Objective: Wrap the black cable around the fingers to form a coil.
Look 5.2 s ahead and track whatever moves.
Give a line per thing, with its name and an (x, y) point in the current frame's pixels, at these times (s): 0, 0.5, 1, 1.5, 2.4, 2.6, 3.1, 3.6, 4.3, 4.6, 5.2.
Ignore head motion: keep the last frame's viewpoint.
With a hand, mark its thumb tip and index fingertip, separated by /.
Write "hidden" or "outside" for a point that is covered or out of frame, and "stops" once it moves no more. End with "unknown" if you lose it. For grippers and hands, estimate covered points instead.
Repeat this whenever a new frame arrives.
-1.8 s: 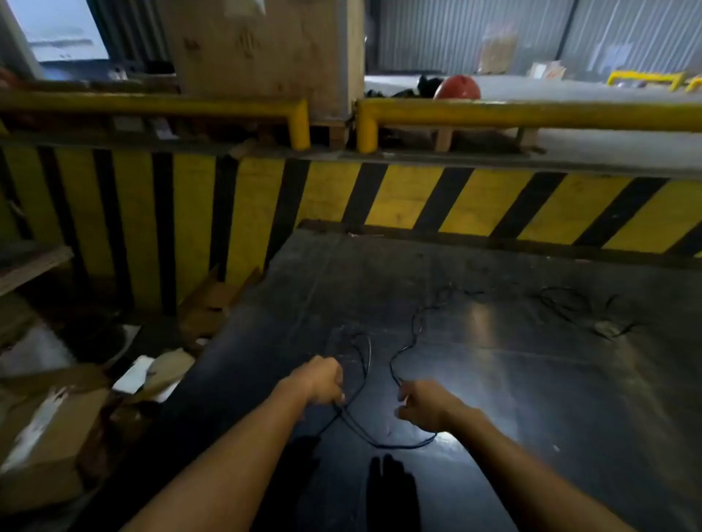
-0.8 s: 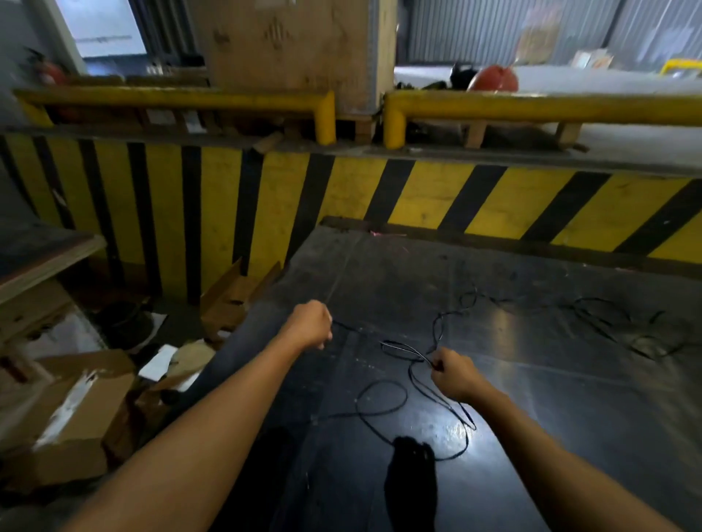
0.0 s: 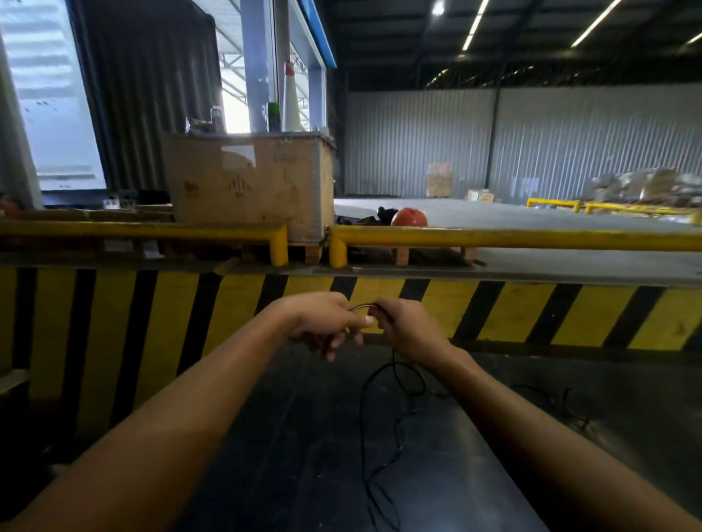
black cable: (389, 371) (392, 362) (391, 321) (345, 334) (334, 341) (328, 339) (398, 286) (396, 327) (399, 291) (399, 328) (450, 280)
left hand: (372, 317)/(362, 340) (338, 213)/(351, 206) (388, 319)/(405, 330) (344, 239)/(362, 234) (367, 261)/(382, 252) (362, 314)/(363, 319) (407, 230)/(439, 228) (405, 314)/(406, 331) (414, 254)/(416, 246) (399, 323)/(390, 344) (462, 227)/(485, 224)
right hand: (372, 308)/(371, 317) (392, 387)/(399, 402) (427, 261)/(426, 274) (353, 370)/(356, 376) (343, 381)/(344, 390) (401, 314)/(402, 320) (373, 360)/(375, 385) (455, 285)/(459, 292) (405, 355)/(410, 368) (478, 276)/(470, 281) (418, 368)/(419, 374)

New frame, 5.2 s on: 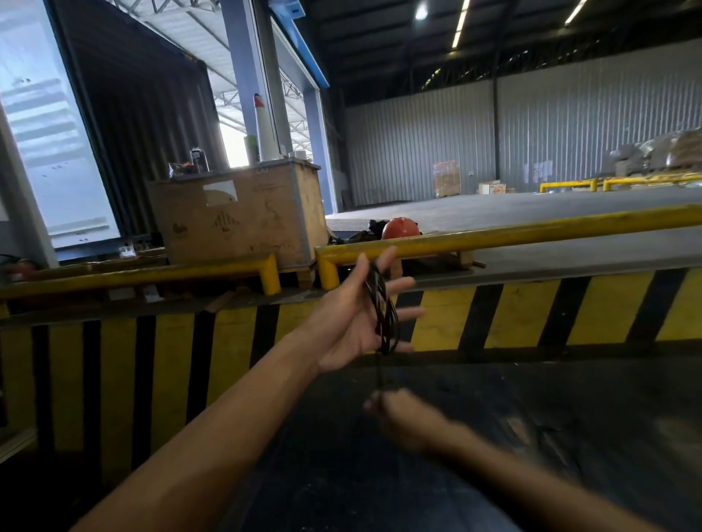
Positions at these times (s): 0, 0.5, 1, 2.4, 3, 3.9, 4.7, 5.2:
black cable: (383, 313) (282, 360) (360, 302) (325, 348) (330, 241) (352, 310) (334, 360) (314, 360)
left hand: (368, 259)/(400, 249) (302, 318)/(311, 315) (344, 249)/(380, 243) (349, 322)/(345, 350) (308, 194)/(344, 187) (338, 264)/(371, 256) (335, 285)/(329, 346) (309, 280)/(313, 335)
right hand: (367, 411)/(374, 416) (419, 343)/(423, 360) (357, 384)/(348, 400) (380, 303)/(395, 308) (325, 393)/(339, 410) (339, 383)/(344, 389) (357, 308)/(349, 323) (336, 347)/(328, 320)

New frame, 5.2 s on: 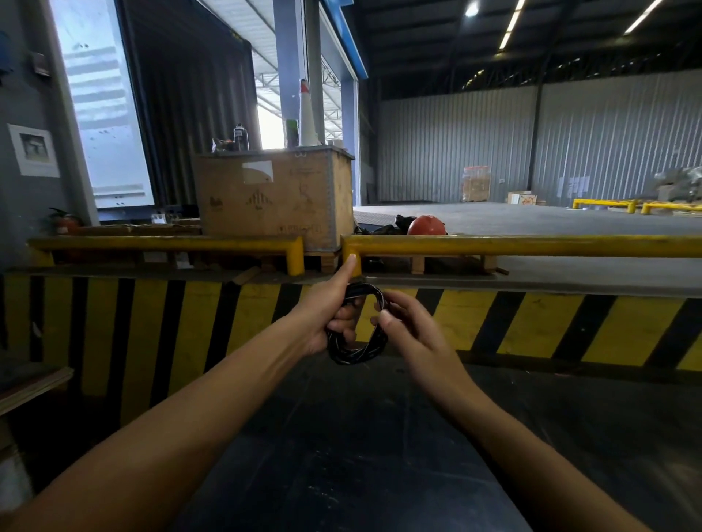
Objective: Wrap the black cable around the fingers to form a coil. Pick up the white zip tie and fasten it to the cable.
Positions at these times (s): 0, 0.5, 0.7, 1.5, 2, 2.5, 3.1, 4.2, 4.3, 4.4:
black cable: (358, 325) (390, 406) (420, 471) outside (479, 453) (487, 365) (508, 359) (522, 368) (524, 368) (528, 370)
white and black cable tie: hidden hidden outside outside (601, 447) (609, 330) (639, 320) (638, 324) (643, 324) (647, 323)
left hand: (358, 255)/(358, 303) (407, 326)/(404, 370) (444, 391)/(428, 429) outside (514, 408)/(519, 410) (526, 319)/(531, 333) (547, 305)/(545, 321) (528, 309)/(536, 313) (530, 307)/(538, 316) (534, 309)/(542, 321)
right hand: (381, 314)/(375, 291) (408, 388)/(397, 350) (437, 442)/(448, 399) outside (543, 415)/(526, 410) (535, 314)/(525, 305) (563, 316)/(547, 323) (549, 318)/(532, 323) (549, 317)/(534, 317) (549, 313)/(542, 308)

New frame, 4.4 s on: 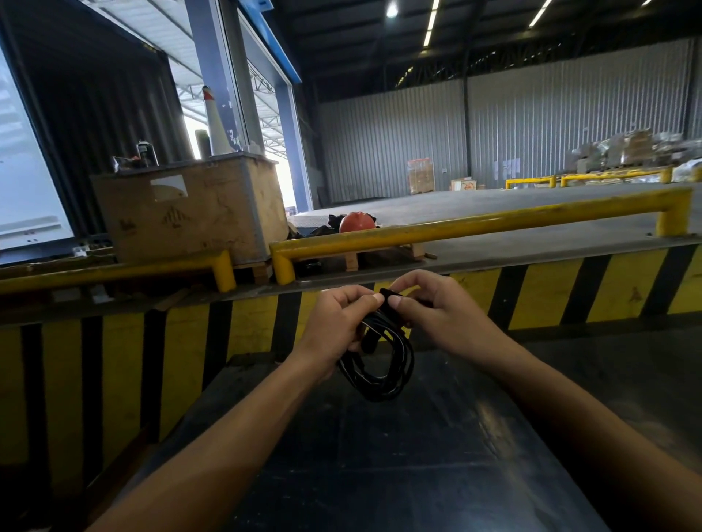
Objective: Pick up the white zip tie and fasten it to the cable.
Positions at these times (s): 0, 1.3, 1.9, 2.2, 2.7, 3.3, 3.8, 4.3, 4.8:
black cable: (376, 358) (382, 369) (378, 408) (375, 423) (359, 503) outside outside (379, 479) (391, 473)
white and black cable tie: (387, 299) (395, 324) (391, 366) (381, 392) (375, 487) outside hidden hidden hidden
white and black cable tie: outside outside outside outside outside outside (412, 519) (401, 428) (444, 396)
left hand: (378, 294)/(386, 305) (386, 312)/(395, 323) (377, 329)/(387, 358) (371, 337)/(379, 368) (372, 463)/(368, 449) outside (389, 519)/(396, 522) (388, 429)/(401, 438) (401, 418)/(409, 437)
right hand: (388, 297)/(384, 293) (400, 320)/(395, 330) (388, 369)/(386, 353) (384, 400)/(381, 393) (409, 506)/(410, 500) outside (415, 512)/(417, 492) (396, 444)/(401, 421) (449, 393)/(440, 391)

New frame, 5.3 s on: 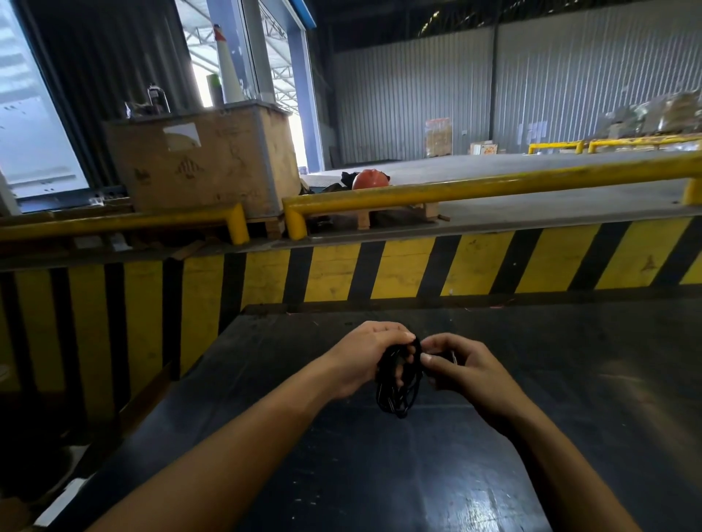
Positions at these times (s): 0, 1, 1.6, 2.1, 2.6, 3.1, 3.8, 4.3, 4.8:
black cable: (398, 380) (422, 344) (423, 337) (429, 333) (426, 345) (422, 386) (410, 421) (377, 487) (376, 476)
white and black cable tie: hidden hidden hidden hidden hidden hidden (399, 436) (366, 502) (367, 485)
white and black cable tie: (441, 356) (454, 326) (448, 331) (444, 324) (428, 329) (432, 354) (435, 408) (396, 474) (385, 456)
left hand: (414, 335)/(418, 349) (419, 344)/(411, 311) (419, 334)/(412, 323) (419, 335)/(407, 312) (419, 339)/(401, 296) (416, 373)/(415, 305) (404, 426)/(403, 411) (372, 490)/(369, 470) (371, 475)/(367, 453)
right hand: (421, 358)/(414, 349) (433, 325)/(441, 317) (427, 329)/(430, 323) (428, 333)/(436, 325) (431, 346)/(430, 335) (430, 348)/(425, 331) (438, 407)/(429, 419) (406, 483)/(402, 502) (403, 469)/(407, 483)

